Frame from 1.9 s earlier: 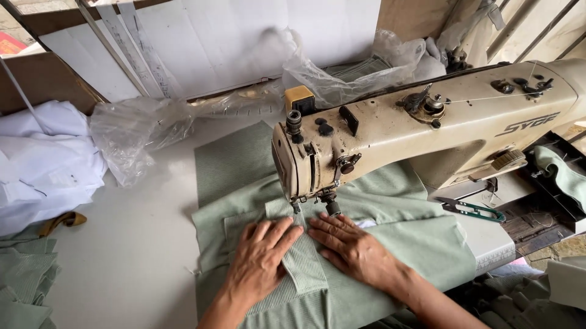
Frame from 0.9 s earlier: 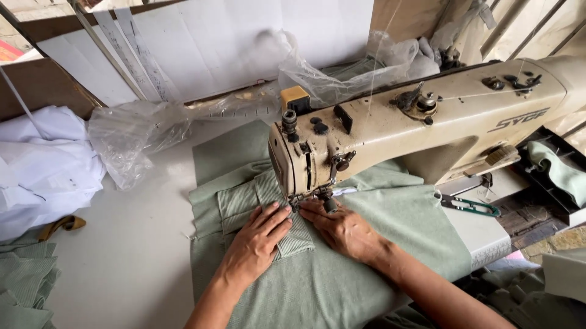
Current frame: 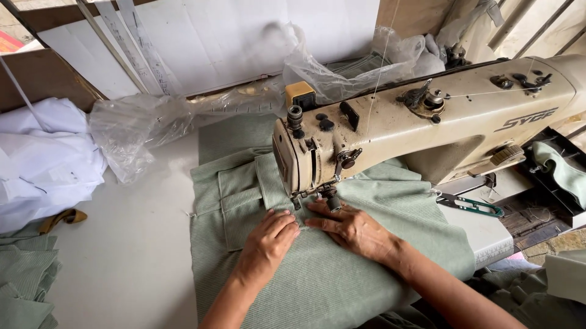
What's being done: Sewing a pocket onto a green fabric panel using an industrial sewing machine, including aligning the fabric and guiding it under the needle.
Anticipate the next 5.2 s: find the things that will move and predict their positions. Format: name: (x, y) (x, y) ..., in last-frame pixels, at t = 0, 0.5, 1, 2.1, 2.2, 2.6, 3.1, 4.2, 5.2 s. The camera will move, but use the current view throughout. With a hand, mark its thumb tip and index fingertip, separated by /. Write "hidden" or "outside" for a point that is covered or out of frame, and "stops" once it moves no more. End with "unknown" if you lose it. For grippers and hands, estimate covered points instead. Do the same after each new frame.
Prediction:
green fabric panel with patch pocket: (316, 233) (314, 228) (315, 226) (298, 220) (284, 221) (258, 242) (265, 261) (265, 269) (279, 251)
green-handled thread snips: (472, 207) (472, 207) (472, 207) (472, 207) (472, 207) (472, 207) (472, 207) (406, 249) (394, 224)
left hand: (295, 234)/(298, 225) (290, 215)/(289, 210) (296, 220)/(289, 207) (267, 189)/(249, 173) (264, 211)/(235, 212) (285, 220)/(276, 193) (281, 321)/(261, 282) (276, 233)/(299, 237) (280, 178)/(262, 160)
right hand: (322, 229)/(305, 219) (329, 207)/(329, 205) (329, 200)/(341, 209) (339, 213)/(337, 197) (347, 199)/(343, 199) (325, 236)/(336, 212) (414, 214)/(407, 203) (395, 256)/(393, 235) (372, 232)/(390, 211)

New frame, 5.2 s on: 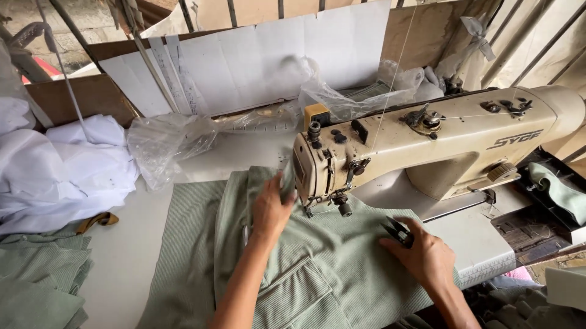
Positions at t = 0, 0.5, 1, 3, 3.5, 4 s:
green fabric panel with patch pocket: (293, 256) (227, 262) (237, 269) hidden hidden hidden
green-handled thread snips: (400, 233) (339, 289) (363, 231) (427, 218) stops
left hand: (296, 189)/(280, 173) (223, 222)/(203, 209) (228, 207)/(219, 197) unknown
right hand: (380, 240)/(397, 222) (325, 295)/(312, 292) (350, 231)/(354, 223) outside outside outside/(386, 322)

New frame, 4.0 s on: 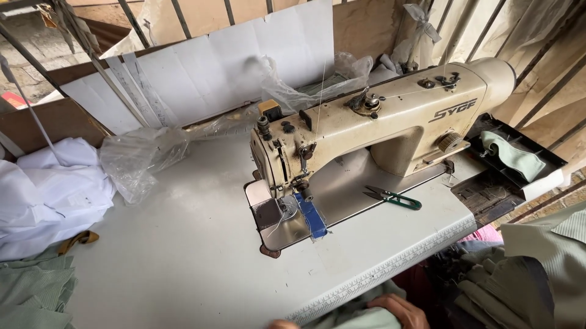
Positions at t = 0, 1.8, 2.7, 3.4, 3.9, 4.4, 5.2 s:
green fabric panel with white pocket lining: (353, 318) (275, 306) (312, 284) (308, 268) (328, 256) (324, 252) (329, 251)

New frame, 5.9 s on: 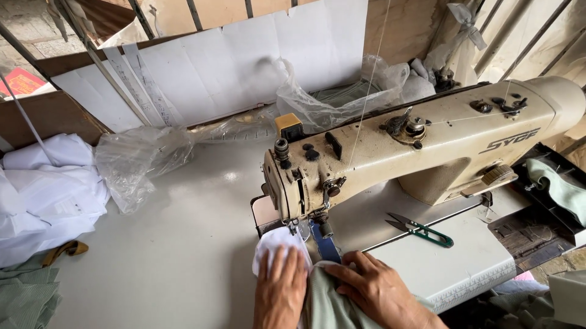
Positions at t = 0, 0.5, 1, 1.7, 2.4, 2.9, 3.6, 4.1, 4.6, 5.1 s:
green-handled thread snips: (421, 231) (421, 231) (421, 231) (421, 231) (421, 231) (421, 231) (324, 247) (265, 250) (246, 254) (295, 266)
green fabric panel with white pocket lining: (331, 300) (328, 301) (320, 296) (323, 297) (330, 294) (323, 292) (294, 319) (283, 323) stops
left hand: (308, 270)/(300, 248) (304, 302)/(300, 268) (289, 270)/(297, 243) (302, 275)/(295, 250) (295, 269)/(294, 244) (297, 239)/(273, 212) (253, 304)/(215, 274) (226, 262)/(211, 261) (228, 264)/(238, 235) (230, 266)/(240, 233)
right hand: (338, 285)/(327, 264) (343, 275)/(314, 264) (325, 267)/(306, 248) (321, 257)/(302, 234) (319, 225)/(332, 237) (363, 231)/(358, 217) (339, 255)/(332, 247) (267, 249)/(274, 247) (253, 251)/(258, 249) (293, 259)/(300, 261)

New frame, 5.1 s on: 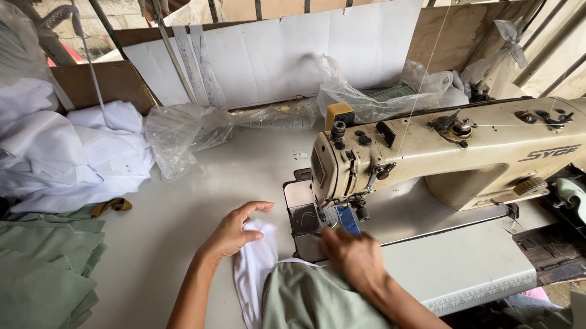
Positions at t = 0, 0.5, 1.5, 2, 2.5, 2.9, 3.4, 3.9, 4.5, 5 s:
green-handled thread snips: (328, 239) (296, 227) (488, 225) stops
green fabric panel with white pocket lining: (307, 297) (312, 301) (291, 305) outside outside (350, 298) (335, 267) (319, 251) (312, 257) (317, 258)
left hand: (261, 236)/(272, 207) (266, 223)/(266, 216) unknown
right hand: (322, 236)/(328, 239) (295, 232)/(303, 226) outside unknown

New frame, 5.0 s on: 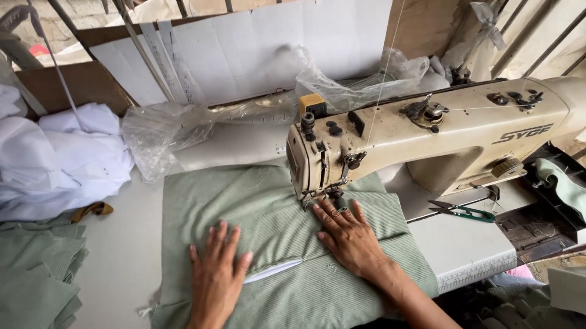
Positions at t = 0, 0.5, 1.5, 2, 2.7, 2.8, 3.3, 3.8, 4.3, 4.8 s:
green fabric panel with white pocket lining: (293, 251) (304, 252) (306, 253) (301, 252) (304, 245) (303, 247) (323, 238) stops
small green pocket piece: (561, 185) (561, 185) (561, 185) (561, 185) (561, 185) (561, 185) (561, 185) (576, 185) (510, 230) (365, 298)
left hand: (244, 253)/(232, 227) (239, 297)/(235, 286) (222, 285)/(206, 289) (254, 209)/(239, 198) (323, 248)/(299, 211) (324, 249)/(300, 210) (320, 250)/(300, 212) (310, 252)/(288, 216) (336, 267)/(325, 234) (340, 287)/(327, 287)
right hand: (318, 234)/(313, 203) (342, 251)/(337, 222) (313, 279)/(307, 242) (325, 227)/(324, 199) (310, 213)/(312, 201) (310, 210)/(310, 201) (317, 198)/(318, 192) (531, 195)/(555, 180) (536, 210)/(528, 211) (361, 264)/(356, 265)

